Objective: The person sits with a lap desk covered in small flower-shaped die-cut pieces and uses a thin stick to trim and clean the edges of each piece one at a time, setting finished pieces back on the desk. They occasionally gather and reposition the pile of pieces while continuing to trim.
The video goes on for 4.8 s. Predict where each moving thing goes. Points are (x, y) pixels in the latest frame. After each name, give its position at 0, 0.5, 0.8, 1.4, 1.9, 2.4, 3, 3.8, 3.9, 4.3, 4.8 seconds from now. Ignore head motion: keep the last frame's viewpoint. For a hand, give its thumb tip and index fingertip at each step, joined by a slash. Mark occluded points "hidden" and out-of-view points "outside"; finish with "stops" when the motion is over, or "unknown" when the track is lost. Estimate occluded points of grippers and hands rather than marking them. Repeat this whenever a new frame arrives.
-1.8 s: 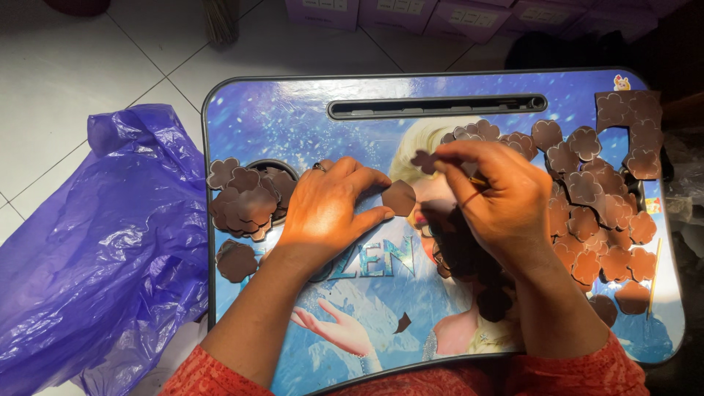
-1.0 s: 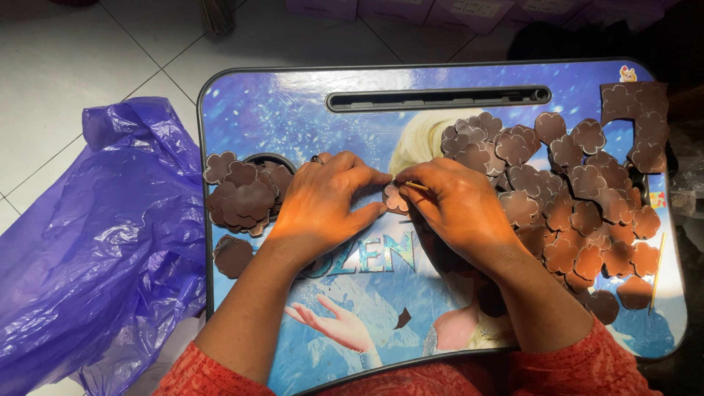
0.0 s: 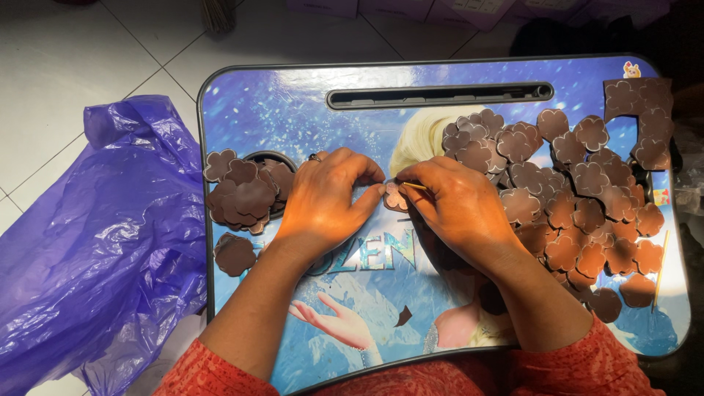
thin wooden stick: (414, 186) (460, 178) (425, 189) (481, 175) (423, 204) (423, 204) (427, 190) (434, 182) (437, 181) (445, 174) (445, 180)
left hand: (381, 192)/(375, 182) (389, 201)/(378, 184) (391, 202)/(382, 184) (417, 259)/(395, 214) (403, 264)/(380, 266) (410, 262)/(383, 263) (416, 261)/(389, 252) (420, 256)/(394, 213) (418, 255)/(394, 208) (413, 255)/(395, 199) (405, 243)/(398, 195)
right hand: (406, 190)/(404, 176) (441, 181)/(439, 166) (421, 197)/(421, 188) (446, 173)/(434, 170) (396, 206)/(398, 200) (399, 204)/(400, 199) (401, 190)/(399, 190) (405, 182)/(406, 179) (408, 181)/(409, 178) (418, 172)/(419, 172) (419, 180)/(423, 181)

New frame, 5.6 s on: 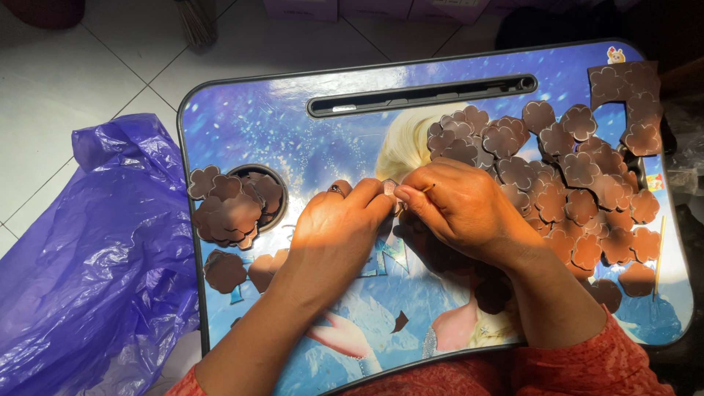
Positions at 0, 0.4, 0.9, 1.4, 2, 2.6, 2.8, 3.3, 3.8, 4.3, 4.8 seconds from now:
thin wooden stick: (425, 190) (422, 196) (416, 201) (412, 207) (420, 197) (431, 187) (435, 182) (401, 185) (460, 181) (491, 156) (524, 129)
pinkish-brown flower template: (391, 191) (391, 191) (388, 188) (388, 187) (391, 190) (394, 196) (395, 196) (385, 195) (425, 192) (490, 140) (480, 138)
brown flower cutout: (392, 194) (391, 193) hidden hidden hidden (395, 199) (396, 199) (384, 198) (424, 194) (486, 142) (458, 138)
left hand: (378, 221)/(385, 203) (383, 213)/(387, 197) (376, 213)/(383, 198) (375, 211)/(377, 202) (388, 207)/(380, 198) (390, 208)/(383, 201) (390, 209)/(383, 200) (308, 159)/(298, 148) (254, 179)/(236, 162) (278, 187)/(263, 181) (279, 198)/(272, 183)
right hand: (401, 194)/(406, 195) (397, 200)/(411, 206) (390, 207)/(398, 203) (387, 213)/(394, 210) (396, 204)/(407, 205) (406, 190)/(409, 190) (412, 183)/(415, 185) (392, 203)/(396, 172) (434, 200)/(440, 180) (507, 142)/(506, 139) (490, 139)/(492, 132)

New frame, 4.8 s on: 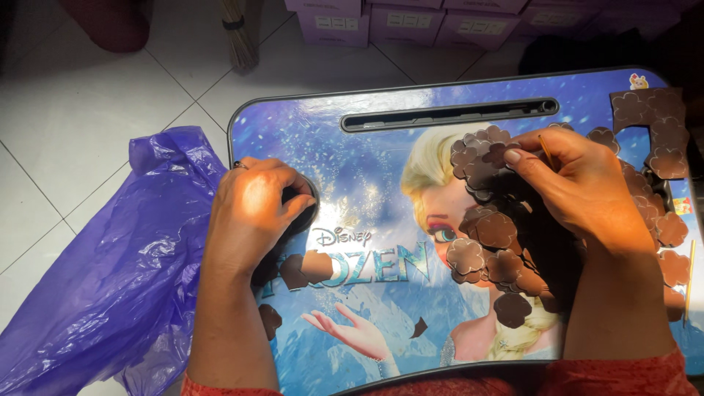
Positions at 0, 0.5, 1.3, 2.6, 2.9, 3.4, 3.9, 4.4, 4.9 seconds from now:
thin wooden stick: (546, 148) (489, 172) (435, 181) (435, 186) (460, 174) (439, 192) stops
pinkish-brown flower template: (502, 155) (449, 180) (407, 199) stops
left hand: (312, 203)/(306, 190) (387, 188)/(383, 164) (395, 220)/(387, 196) (396, 212)/(385, 200) stops
right hand: (512, 156)/(514, 151) (461, 180)/(459, 162) (420, 190)/(422, 184) (416, 192)/(427, 192) (438, 191)/(437, 185) (424, 209)/(423, 193) (430, 202)/(422, 187) (428, 209)/(421, 191) (425, 212)/(420, 190)

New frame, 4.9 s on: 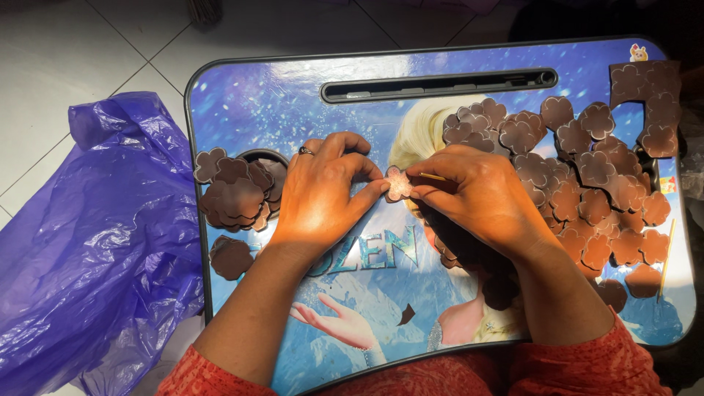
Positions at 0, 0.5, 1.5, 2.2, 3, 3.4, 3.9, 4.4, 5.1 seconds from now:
thin wooden stick: (430, 177) (426, 178) (458, 166) (424, 184) (421, 188) (422, 191) (436, 168) (413, 176) (425, 166)
left hand: (384, 190)/(372, 183) (384, 201)/(366, 174) (411, 250)/(391, 196) (412, 252)/(384, 240) (410, 252)/(380, 243) (409, 253)/(381, 250) (411, 250)/(384, 239) (408, 251)/(384, 241) (411, 246)/(385, 203)
right hand: (416, 194)/(410, 170) (416, 193)/(410, 171) (433, 164)/(419, 165) (399, 186)/(400, 188) (396, 190)/(398, 192) (394, 194)/(401, 195) (402, 175)/(400, 180) (388, 179)/(390, 180) (398, 169)/(399, 170)

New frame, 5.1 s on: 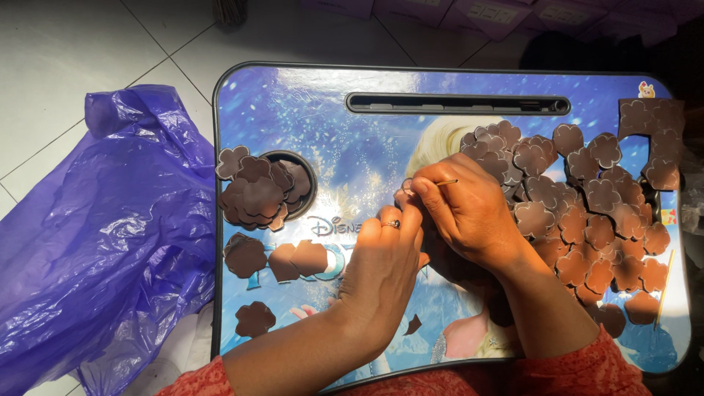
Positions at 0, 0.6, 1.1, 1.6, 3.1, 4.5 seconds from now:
thin wooden stick: (444, 183) (458, 175) (457, 180) (462, 178) (469, 185) (460, 195)
pinkish-brown flower template: (406, 195) (408, 190) (408, 191) (414, 189) (420, 195) (422, 201)
brown flower cutout: (406, 195) (408, 190) (408, 191) (414, 189) (420, 196) (421, 203)
left hand: (421, 260)/(398, 215) (419, 263)/(405, 198) (421, 266)/(404, 205) (420, 259)/(411, 192) (412, 252)/(417, 193) (419, 207)/(407, 203)
right hand: (418, 183)/(418, 185) (429, 173)/(430, 175) (430, 179)/(432, 180) (435, 179)/(437, 180) (441, 185)/(443, 190) (436, 200)/(439, 200)

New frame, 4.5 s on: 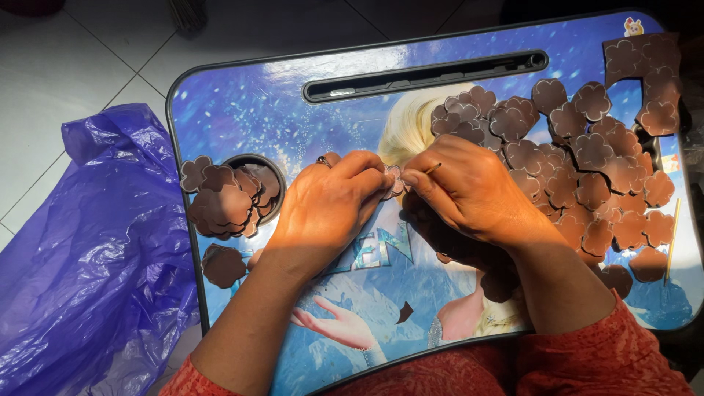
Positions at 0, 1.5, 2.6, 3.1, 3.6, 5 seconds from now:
thin wooden stick: (432, 169) (415, 189) (414, 150) (428, 152) hidden (458, 163)
pinkish-brown flower template: (394, 181) (389, 174) (338, 118) (362, 128) (430, 177) (417, 176)
brown flower cutout: (394, 184) hidden (385, 174) (403, 173) (461, 188) hidden
left hand: (392, 188)/(380, 186) (378, 194)/(378, 183) (338, 125)/(335, 114) (353, 133)/(351, 115) (410, 179)/(417, 162) (358, 174)/(342, 139)
right hand: (408, 179)/(412, 178) (388, 199)/(393, 191) (411, 167)/(412, 145) (421, 173)/(422, 155) (477, 188)/(484, 149) (428, 172)/(423, 157)

